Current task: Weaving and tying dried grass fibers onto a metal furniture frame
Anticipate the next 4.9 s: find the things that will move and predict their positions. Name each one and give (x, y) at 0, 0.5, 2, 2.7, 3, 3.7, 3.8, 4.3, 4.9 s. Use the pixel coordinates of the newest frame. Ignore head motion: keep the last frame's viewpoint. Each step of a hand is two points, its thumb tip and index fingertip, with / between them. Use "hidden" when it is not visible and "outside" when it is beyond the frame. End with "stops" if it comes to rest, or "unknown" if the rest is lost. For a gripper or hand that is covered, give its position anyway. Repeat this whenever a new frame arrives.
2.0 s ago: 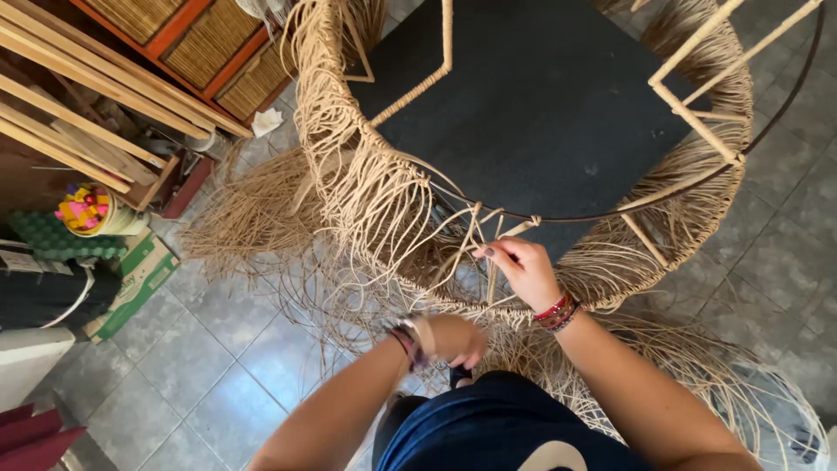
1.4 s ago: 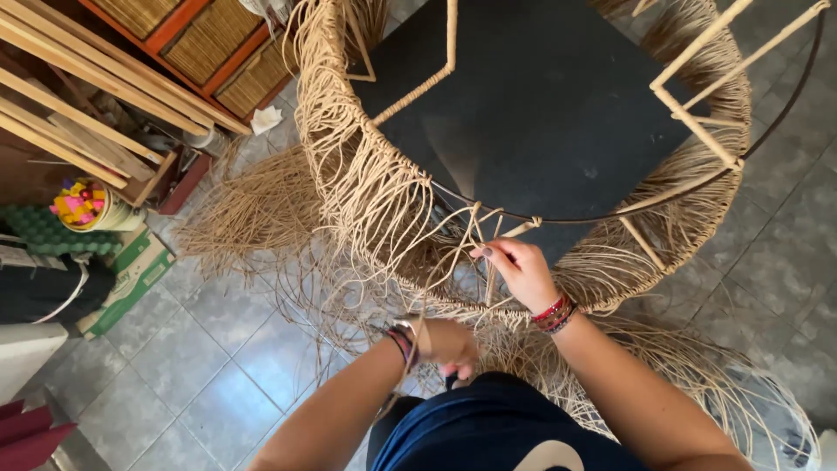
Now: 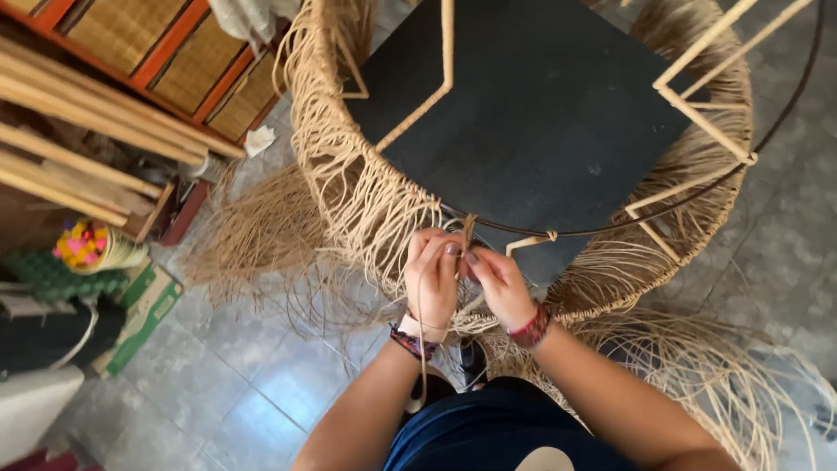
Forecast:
tan fiber strand: (466, 246) (485, 229) (441, 251) (433, 252) hidden hidden hidden hidden hidden
tan fiber strand: hidden hidden hidden hidden hidden hidden (660, 462) outside outside
left hand: (448, 244)/(464, 241) (485, 164)/(491, 185) (476, 302)/(468, 304) (408, 331)/(418, 322) (550, 410)/(571, 423) outside outside outside outside
right hand: (469, 256)/(459, 270) (493, 273)/(476, 273) (456, 217)/(460, 214) (479, 262)/(483, 229) (556, 414)/(573, 391) outside (673, 465)/(659, 454) outside outside

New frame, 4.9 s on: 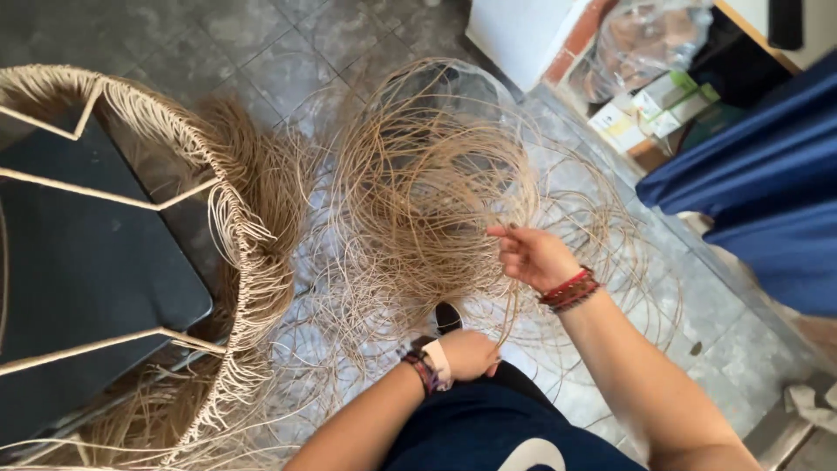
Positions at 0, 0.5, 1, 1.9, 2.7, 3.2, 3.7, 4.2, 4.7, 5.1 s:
tan fiber strand: (507, 304) (491, 370) (530, 405) (574, 362) (648, 373) (663, 375) (657, 408) (683, 420) (690, 425) (697, 430)
left hand: (506, 349)/(489, 377) (498, 297)/(499, 312) (517, 355)/(534, 339) (577, 341)/(588, 352) (592, 340)/(624, 337) (675, 381)/(669, 349) (596, 357)/(623, 369) (678, 408)/(691, 379) (707, 429)/(720, 407) (698, 438)/(728, 453)
right hand: (510, 230)/(490, 234) (547, 403)/(528, 423) (537, 430)/(526, 444) (608, 441)/(591, 407) (662, 391)/(645, 408) (671, 382)/(649, 395) (671, 407)/(653, 423) (687, 423)/(658, 435) (682, 424)/(690, 454) (703, 413)/(691, 431)

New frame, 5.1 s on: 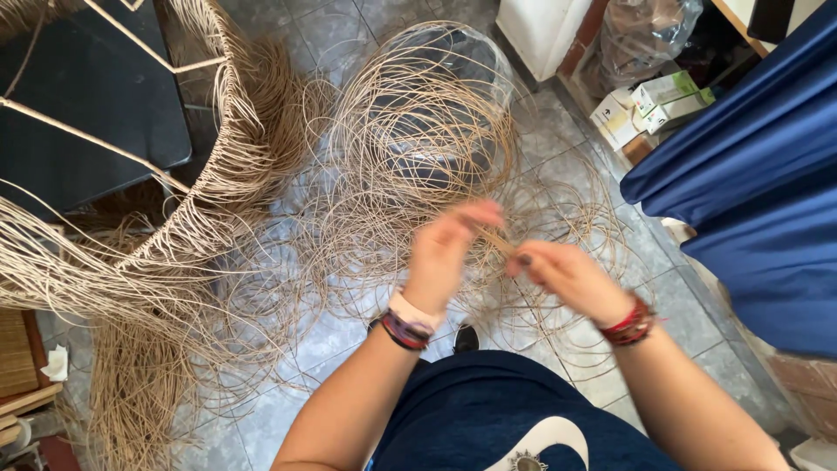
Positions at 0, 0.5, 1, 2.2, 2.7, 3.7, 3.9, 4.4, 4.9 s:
tan fiber strand: (497, 242) (525, 252) (488, 232) (297, 263) (213, 280) (102, 206) (87, 205) (52, 180) (49, 162)
left hand: (471, 214)/(494, 233) (423, 220)/(358, 184) (410, 247)/(395, 258) (311, 282)/(279, 237) (214, 295)/(207, 275) (95, 219)/(104, 218) (61, 234)/(77, 235) (17, 211)/(14, 199) (72, 167)/(31, 146)
right hand: (522, 253)/(514, 273) (559, 258)/(549, 258) (617, 243)/(610, 241) (315, 255)/(323, 255) (223, 277)/(231, 275) (114, 192)/(121, 204) (114, 165)/(112, 178) (97, 138)/(92, 152) (59, 144)/(62, 146)

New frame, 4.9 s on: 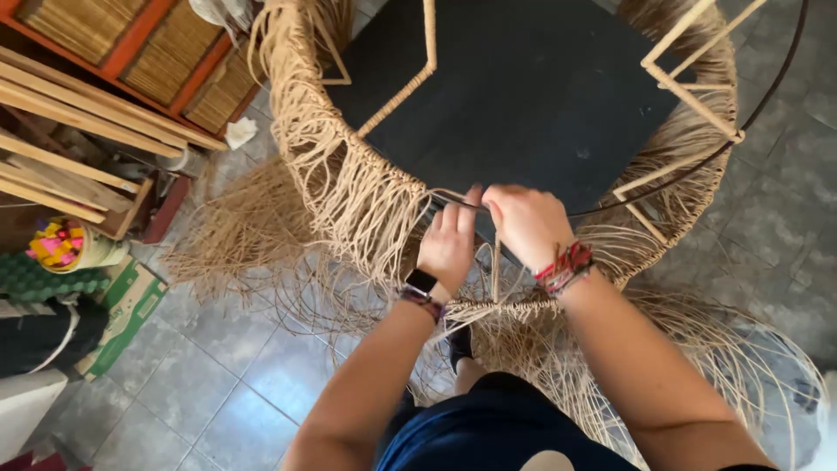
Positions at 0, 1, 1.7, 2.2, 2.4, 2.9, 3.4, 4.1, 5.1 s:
tan fiber strand: (464, 203) (509, 239) (483, 241) (475, 242) stops
left hand: (471, 221)/(475, 188) (502, 242)/(500, 239) (487, 292)/(484, 306) (500, 333)/(500, 340) (501, 279)/(510, 280) (502, 287)/(513, 282) (491, 319)/(470, 322) (466, 275)/(482, 276) (455, 313)/(448, 289)
right hand: (490, 204)/(488, 199) (521, 260)/(524, 261) (495, 263)/(497, 264) (488, 258)/(488, 264) (489, 256)/(487, 263) (487, 258)/(485, 261) (489, 258)/(487, 261) (487, 258)/(482, 260) (485, 263)/(472, 268)

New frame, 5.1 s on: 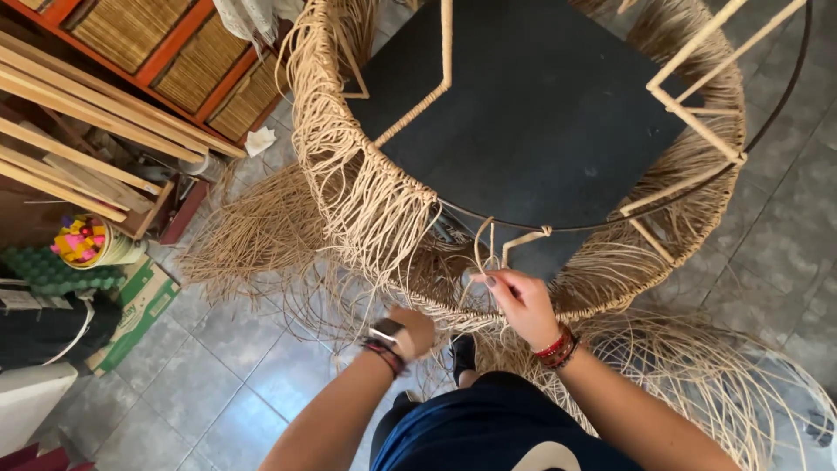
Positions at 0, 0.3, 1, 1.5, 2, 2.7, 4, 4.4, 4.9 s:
tan fiber strand: (479, 262) (496, 261) (491, 238) (482, 231) (480, 265) (358, 274) hidden hidden hidden
left hand: (457, 327)/(451, 304) (500, 303)/(502, 270) (474, 176)/(476, 181) (458, 147)/(458, 154) (454, 302)/(463, 320) (302, 344)/(281, 332) outside outside outside
right hand: (487, 279)/(475, 284) (504, 272)/(493, 298) (505, 287)/(488, 289) (501, 313)/(488, 316) (477, 326)/(481, 335) (440, 211)/(443, 205) outside outside outside

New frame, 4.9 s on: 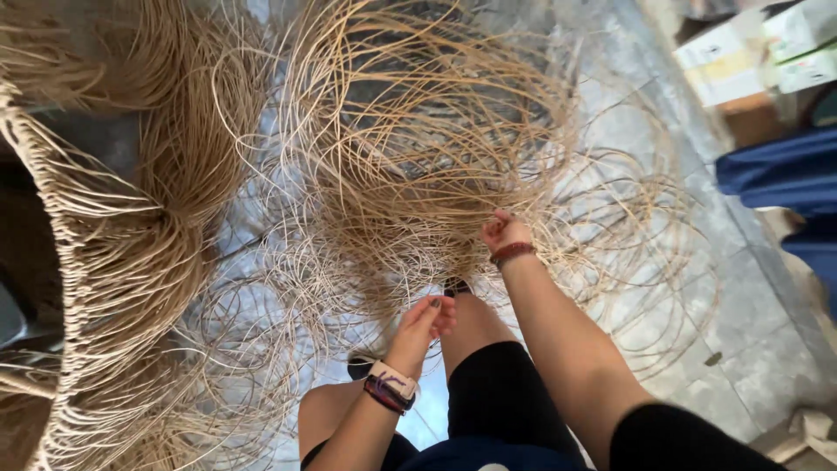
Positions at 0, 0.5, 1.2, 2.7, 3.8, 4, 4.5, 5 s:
tan fiber strand: (500, 217) (497, 432) (642, 470) outside outside outside outside outside
left hand: (437, 302)/(452, 302) (467, 335)/(486, 340) (570, 354)/(594, 381) outside outside outside outside outside
right hand: (499, 211)/(497, 215) (515, 463)/outside outside outside outside outside outside outside

